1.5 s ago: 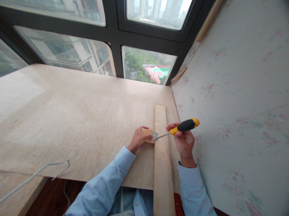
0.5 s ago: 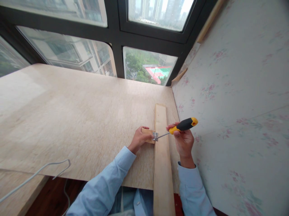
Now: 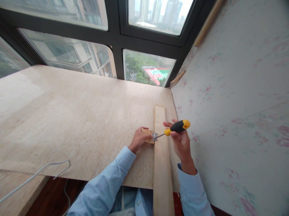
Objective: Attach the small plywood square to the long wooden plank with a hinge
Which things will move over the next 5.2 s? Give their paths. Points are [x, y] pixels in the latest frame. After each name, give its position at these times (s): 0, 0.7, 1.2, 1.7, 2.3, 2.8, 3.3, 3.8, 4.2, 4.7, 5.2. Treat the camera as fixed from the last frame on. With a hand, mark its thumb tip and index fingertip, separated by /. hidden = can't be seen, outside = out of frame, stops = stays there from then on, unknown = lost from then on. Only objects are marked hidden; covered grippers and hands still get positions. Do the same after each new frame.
yellow and black screwdriver: [173, 129] [170, 129] [169, 130] [168, 129] [168, 131] [167, 133] [166, 128] stops
right hand: [170, 132]/[172, 122] [166, 133]/[172, 121] [164, 133]/[174, 119] [162, 133]/[176, 116] [165, 134]/[176, 117] [163, 135]/[168, 122] [162, 134]/[165, 123] [161, 134]/[162, 124] [159, 133]/[164, 128] stops

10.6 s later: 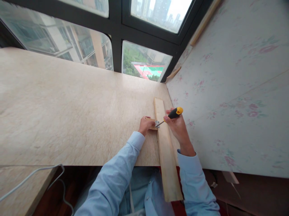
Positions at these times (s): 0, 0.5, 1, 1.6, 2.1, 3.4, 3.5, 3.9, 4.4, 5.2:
yellow and black screwdriver: [170, 116] [171, 117] [172, 118] [172, 117] [179, 115] [175, 113] [175, 113] [174, 111] [174, 112] [175, 113]
right hand: [165, 117]/[170, 110] [164, 118]/[172, 110] [164, 117]/[177, 109] [166, 118]/[174, 110] [174, 113]/[179, 111] [172, 114]/[175, 111] [171, 114]/[174, 111] [169, 112]/[174, 109] [166, 112]/[175, 109] [169, 110]/[175, 111]

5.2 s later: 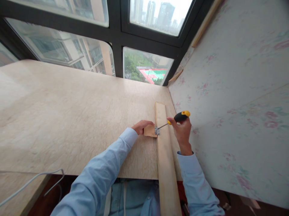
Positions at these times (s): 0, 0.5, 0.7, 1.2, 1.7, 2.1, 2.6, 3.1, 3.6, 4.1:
yellow and black screwdriver: [175, 120] [172, 117] [173, 118] [177, 120] [176, 132] [177, 133] [177, 134] stops
small plywood square with metal hinge: [150, 131] [151, 132] [151, 132] [151, 132] [150, 132] [150, 131] [163, 131] [164, 132] [164, 132] [168, 127]
long wooden plank: [165, 155] [165, 155] [165, 155] [165, 155] [165, 155] [165, 155] [165, 155] [165, 155] [167, 157] [171, 150]
left hand: [156, 125]/[154, 125] [157, 129]/[154, 126] [157, 130]/[154, 126] [156, 129]/[154, 126] [155, 129]/[152, 125] [150, 127]/[146, 123] [171, 151]/[172, 143] [164, 154]/[168, 149] [164, 167]/[164, 152] [170, 160]/[168, 141]
right hand: [168, 117]/[176, 118] [168, 117]/[174, 110] [170, 118]/[175, 109] [176, 119]/[182, 112] [171, 126]/[174, 124] [173, 130]/[175, 128] [174, 134]/[176, 128] [174, 135]/[175, 128] [163, 156]/[166, 142] [165, 147]/[168, 135]

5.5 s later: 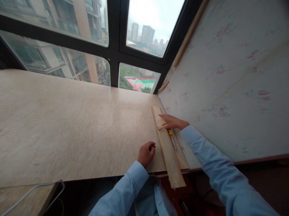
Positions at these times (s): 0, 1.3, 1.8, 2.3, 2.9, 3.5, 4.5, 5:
left hand: [153, 148]/[156, 145] [153, 149]/[155, 150] [151, 149]/[156, 147] [150, 149]/[154, 148] [117, 139]/[118, 137] [118, 140]/[120, 139] [119, 140]/[120, 139] [120, 140]/[119, 138]

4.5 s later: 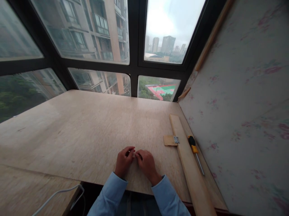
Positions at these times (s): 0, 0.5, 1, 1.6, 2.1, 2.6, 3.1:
small plywood square with metal hinge: [170, 140] [170, 140] [170, 140] [171, 139] [174, 136] [176, 135] [185, 135]
left hand: [134, 150]/[135, 148] [135, 150]/[135, 148] [150, 146]/[150, 142] [170, 145]/[169, 131] [175, 143]/[176, 126] [178, 142]/[180, 125] [186, 146]/[192, 138]
right hand: [137, 154]/[135, 156] [144, 167]/[139, 167] [187, 152]/[183, 150] [183, 151]/[180, 144] [177, 145]/[175, 136] [176, 146]/[175, 136] [185, 149]/[185, 141]

